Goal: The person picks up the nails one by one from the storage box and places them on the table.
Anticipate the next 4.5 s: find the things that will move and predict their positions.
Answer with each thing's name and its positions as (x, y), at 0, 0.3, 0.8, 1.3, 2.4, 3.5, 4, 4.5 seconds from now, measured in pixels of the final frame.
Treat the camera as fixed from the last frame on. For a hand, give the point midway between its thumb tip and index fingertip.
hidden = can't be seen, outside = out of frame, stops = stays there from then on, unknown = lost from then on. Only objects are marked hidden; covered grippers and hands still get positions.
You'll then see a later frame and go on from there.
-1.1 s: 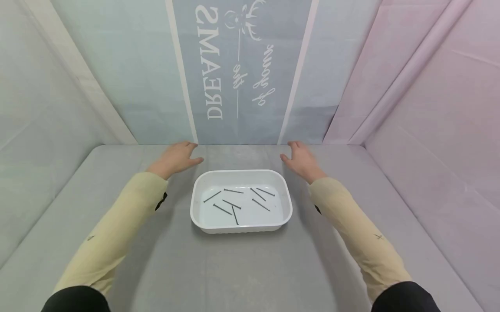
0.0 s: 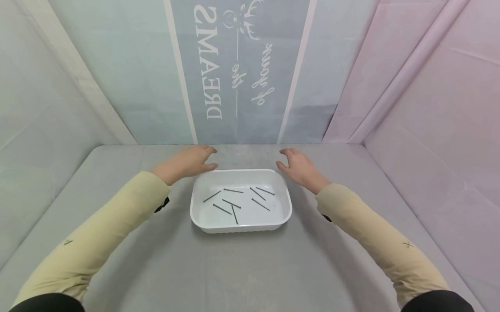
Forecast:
left hand: (218, 159) (223, 159) (232, 160) (239, 159) (266, 159) (274, 178) (276, 187) (275, 193)
right hand: (283, 157) (282, 159) (282, 166) (284, 176) (287, 182) stops

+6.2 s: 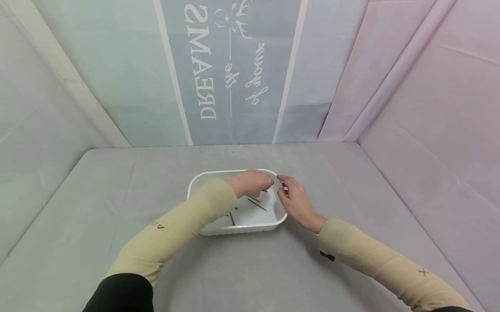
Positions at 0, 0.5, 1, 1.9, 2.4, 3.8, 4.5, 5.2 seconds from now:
dark metal nail: (263, 191) (263, 189) (263, 184) (254, 173) (236, 162) (193, 155) (179, 160) (171, 169)
left hand: (264, 192) (264, 192) (265, 186) (255, 173) (239, 163) (195, 156) (181, 160) (175, 166)

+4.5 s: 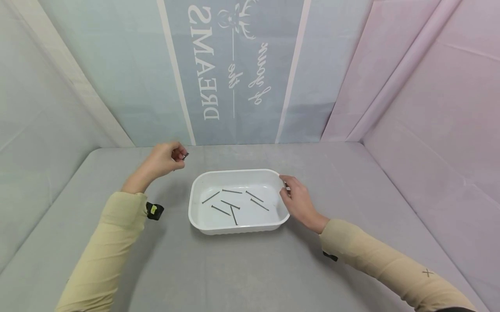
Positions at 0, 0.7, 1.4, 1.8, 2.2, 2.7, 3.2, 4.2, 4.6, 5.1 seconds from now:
dark metal nail: (182, 159) (174, 168) (172, 174) (172, 178) (170, 181) (169, 184) stops
left hand: (185, 160) (179, 166) (175, 172) (175, 176) (173, 179) (171, 183) (172, 182) (180, 156) (186, 154) (199, 151)

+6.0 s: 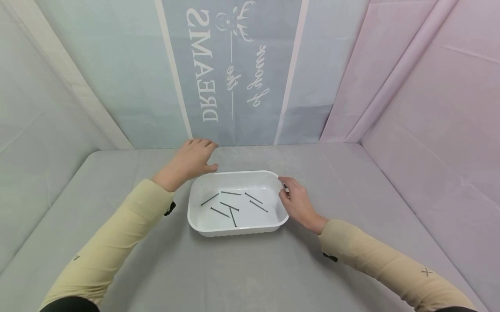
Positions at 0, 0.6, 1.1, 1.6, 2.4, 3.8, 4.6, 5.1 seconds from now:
left hand: (219, 156) (235, 158) (251, 163) (263, 172) (268, 190) (261, 202) stops

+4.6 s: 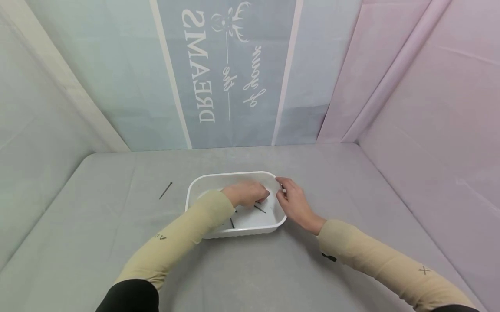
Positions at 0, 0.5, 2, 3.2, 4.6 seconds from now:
dark metal nail: (257, 201) (258, 197) (252, 182) (234, 161) (192, 159)
left hand: (258, 203) (260, 201) (253, 184) (237, 162) (199, 160)

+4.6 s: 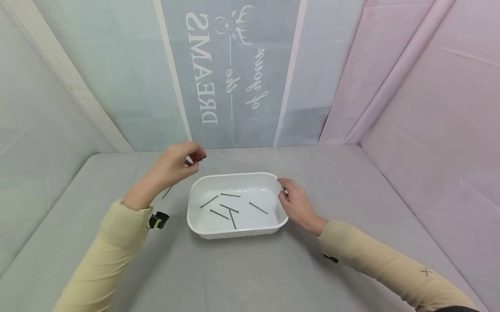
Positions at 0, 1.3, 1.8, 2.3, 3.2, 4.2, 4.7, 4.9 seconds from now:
dark metal nail: (196, 161) (155, 164) (145, 173) (141, 182) (145, 192) (150, 199) stops
left hand: (203, 162) (160, 162) (147, 169) (143, 177) (147, 188) (149, 198) stops

